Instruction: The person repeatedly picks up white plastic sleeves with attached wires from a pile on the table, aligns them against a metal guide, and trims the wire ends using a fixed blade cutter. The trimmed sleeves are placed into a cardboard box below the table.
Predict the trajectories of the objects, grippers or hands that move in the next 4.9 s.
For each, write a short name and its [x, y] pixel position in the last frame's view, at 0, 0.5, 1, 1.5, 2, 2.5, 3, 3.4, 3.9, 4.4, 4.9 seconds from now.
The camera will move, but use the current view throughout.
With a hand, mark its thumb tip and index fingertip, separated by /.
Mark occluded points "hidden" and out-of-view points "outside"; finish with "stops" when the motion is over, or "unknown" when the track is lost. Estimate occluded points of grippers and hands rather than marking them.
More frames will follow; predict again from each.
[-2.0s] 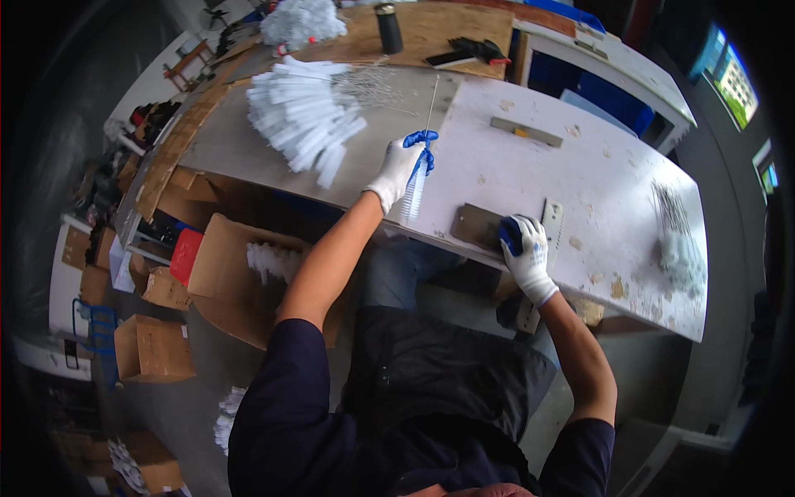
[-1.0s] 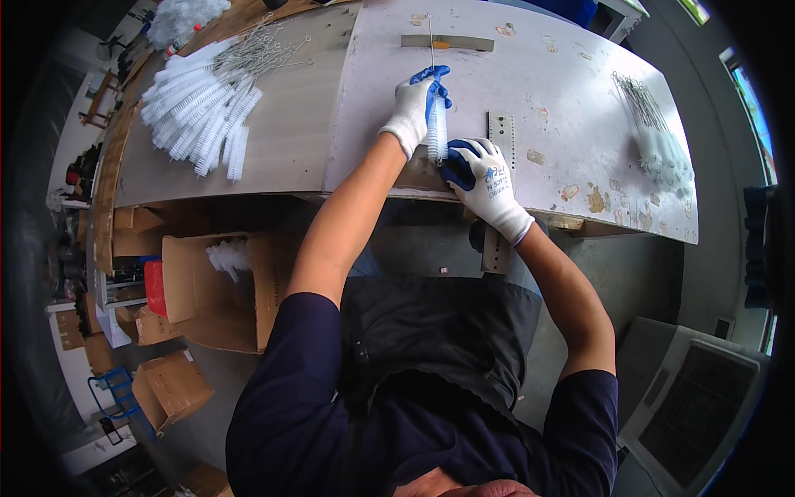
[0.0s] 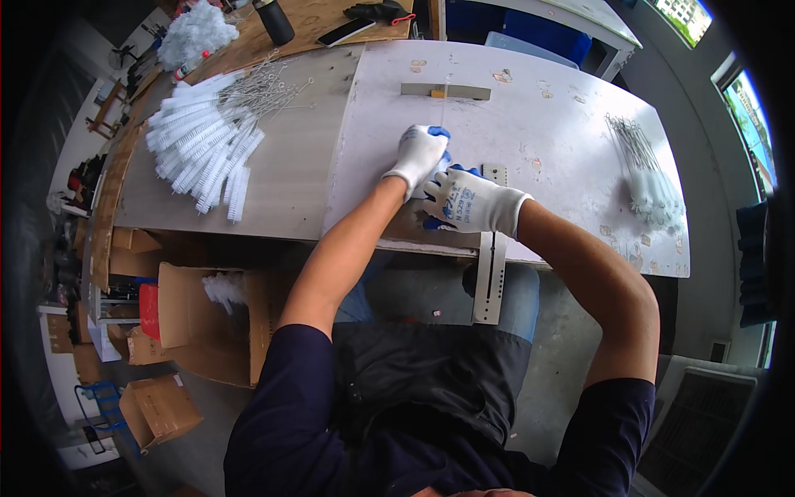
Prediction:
white bristle brush with wire handle: [440, 164] [412, 205] [471, 281] [420, 246] [392, 223] [387, 193] [433, 186] [433, 184] [424, 181] [432, 180] [561, 158]
white bristle brush with wire handle: [238, 185] [238, 185] [238, 185] [238, 185] [238, 185] [238, 185] [238, 185] [238, 185] [238, 185] [272, 143] [336, 166]
left hand: [449, 139]/[452, 140] [401, 170]/[411, 166] [459, 254]/[467, 267] [404, 255]/[408, 276] [355, 271]/[357, 247] [370, 164]/[372, 154] [441, 148]/[454, 147] [439, 140]/[449, 140] [291, 131]/[279, 119] [292, 123]/[293, 120] [340, 153]/[341, 141]
right hand: [441, 218]/[438, 208] [450, 227]/[450, 226] [442, 221]/[452, 222] [441, 245]/[455, 224] [430, 240]/[451, 226] [423, 224]/[440, 217] [426, 232]/[438, 226] [423, 227]/[444, 218] [438, 227]/[453, 211] [444, 229]/[451, 206] [561, 207]/[569, 194]

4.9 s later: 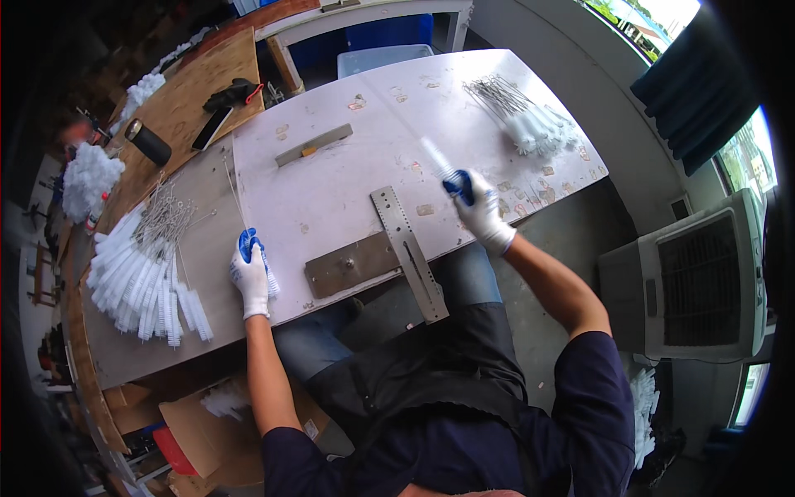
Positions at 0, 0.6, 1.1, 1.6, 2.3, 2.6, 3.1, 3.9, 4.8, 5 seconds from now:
white bristle brush with wire handle: [432, 153] [519, 125] hidden hidden hidden hidden hidden hidden hidden hidden
white bristle brush with wire handle: [257, 258] [259, 263] [295, 229] [331, 220] [332, 226] [333, 224] [358, 213] [398, 295] [326, 283] [312, 281]
left hand: [254, 244]/[251, 233] [252, 247]/[249, 236] [288, 212]/[293, 200] [328, 196]/[336, 186] [328, 198]/[337, 190] [333, 198]/[340, 191] [358, 195]/[367, 191] [385, 276]/[404, 276] [314, 328]/[304, 312] [304, 296]/[306, 282]
right hand: [452, 193]/[453, 179] [528, 137]/[538, 126] [322, 256]/[335, 246] [344, 235]/[357, 236] [352, 243]/[359, 234] [373, 264]/[347, 243] [361, 263]/[361, 253] [355, 252]/[371, 251] [364, 273]/[373, 254] [357, 268]/[364, 251]

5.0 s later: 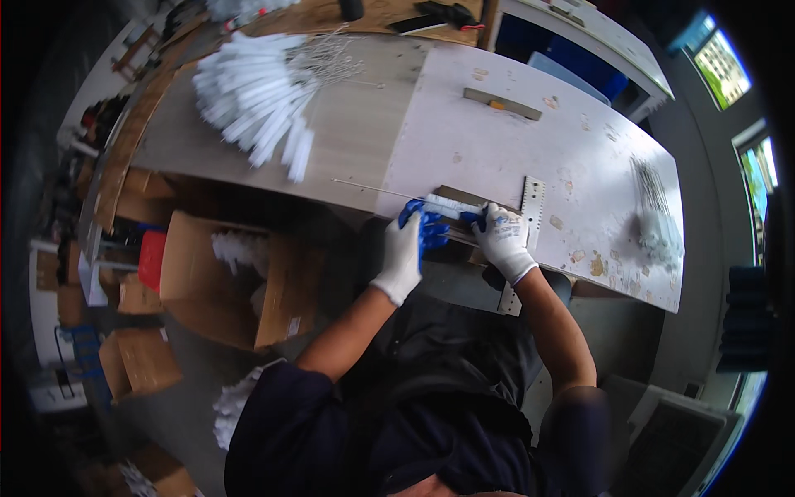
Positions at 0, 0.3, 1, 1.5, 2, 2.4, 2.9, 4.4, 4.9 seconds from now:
white bristle brush with wire handle: [437, 204] [448, 193] [482, 187] [463, 179] [489, 163] [654, 205] hidden hidden hidden
white bristle brush with wire handle: [303, 148] [303, 148] [303, 148] [298, 147] [388, 164] [387, 161] [389, 160] [487, 168] [511, 181]
left hand: [421, 211]/[427, 201] [425, 174]/[430, 163] [484, 152]/[490, 156] [314, 139]/[306, 125] [389, 135]/[394, 133] [386, 135]/[391, 127] [382, 130]/[390, 127] [492, 150]/[501, 150] [517, 166]/[521, 168]
right hand: [473, 224]/[487, 215] [478, 221]/[489, 212] [470, 219]/[484, 213] [471, 221]/[486, 209] [489, 206]/[501, 202] [643, 233]/[651, 233] [595, 219]/[603, 221] [488, 223]/[479, 194] [481, 217]/[485, 214]

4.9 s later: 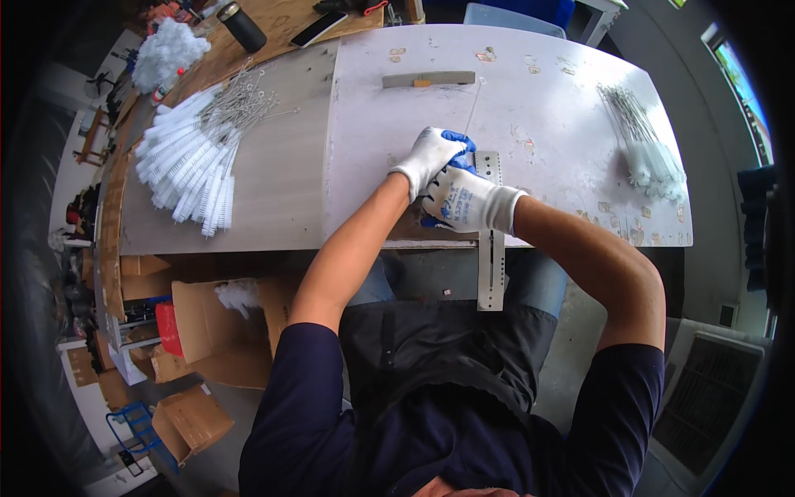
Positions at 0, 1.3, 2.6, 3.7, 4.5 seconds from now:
white bristle brush with wire handle: [457, 164] [423, 237] [440, 186] [415, 171] [662, 163]
white bristle brush with wire handle: hidden hidden hidden [230, 171] [344, 177]
left hand: [462, 143]/[469, 143] [408, 250]/[416, 261] [446, 148]/[459, 148] [241, 144]/[231, 131] [358, 168]/[345, 149]
right hand: [436, 213]/[440, 208] [454, 235]/[459, 208] [435, 232]/[448, 219] [437, 216]/[449, 203] [655, 185]/[667, 184]

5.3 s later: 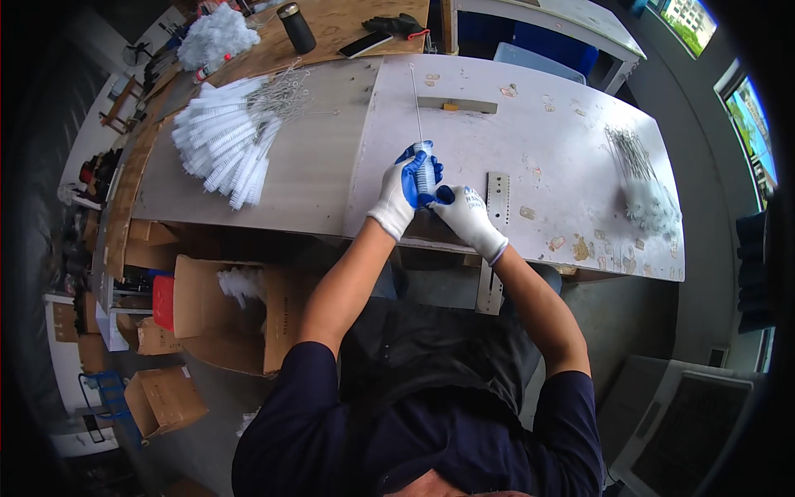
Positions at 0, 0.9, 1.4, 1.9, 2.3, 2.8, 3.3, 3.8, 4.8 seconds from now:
white bristle brush with wire handle: [424, 169] [440, 181] [444, 183] [447, 178] [455, 180] [452, 252] [445, 266] [433, 243] [426, 196]
left hand: [420, 154]/[427, 144] [446, 160]/[455, 162] [448, 158]/[457, 161] [448, 166]/[459, 164] [464, 169]/[468, 171] [439, 243]/[451, 251] [443, 252]/[449, 266] [422, 249]/[422, 258] [412, 174]/[418, 164]
right hand: [429, 201]/[437, 203] [447, 202]/[453, 201] [466, 207]/[470, 203] [453, 229]/[438, 206] [446, 220]/[447, 211] [447, 225]/[457, 225] [442, 215]/[455, 227] [458, 242]/[467, 219] [450, 234]/[461, 221]

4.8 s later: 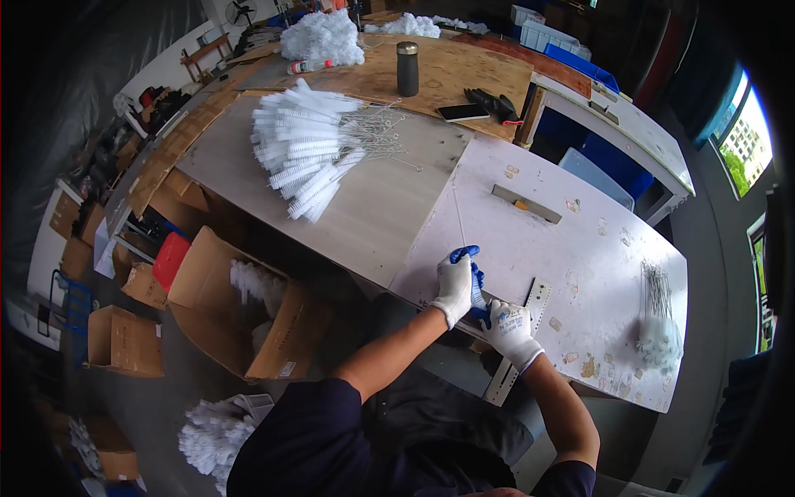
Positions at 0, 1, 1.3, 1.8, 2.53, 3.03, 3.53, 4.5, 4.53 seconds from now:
white bristle brush with wire handle: [473, 281] [488, 275] [483, 272] [482, 268] [487, 268] [607, 296] [674, 338] hidden hidden
white bristle brush with wire handle: hidden hidden hidden hidden [328, 172] [421, 245] [424, 249] [491, 260] [491, 261]
left hand: [469, 256]/[477, 250] [356, 182]/[351, 168] [338, 182]/[328, 167] [336, 136]/[338, 124] [341, 166]/[340, 155] [438, 242]/[437, 230] [435, 247]/[433, 229] [494, 242]/[500, 239] [496, 242]/[500, 239]
right hand: [481, 321]/[495, 313] [484, 313]/[497, 302] [481, 311]/[496, 299] [481, 308]/[495, 300] [482, 304]/[495, 299] [593, 328]/[600, 333] [674, 349]/[684, 348] [488, 282]/[493, 289] [487, 281]/[493, 289]

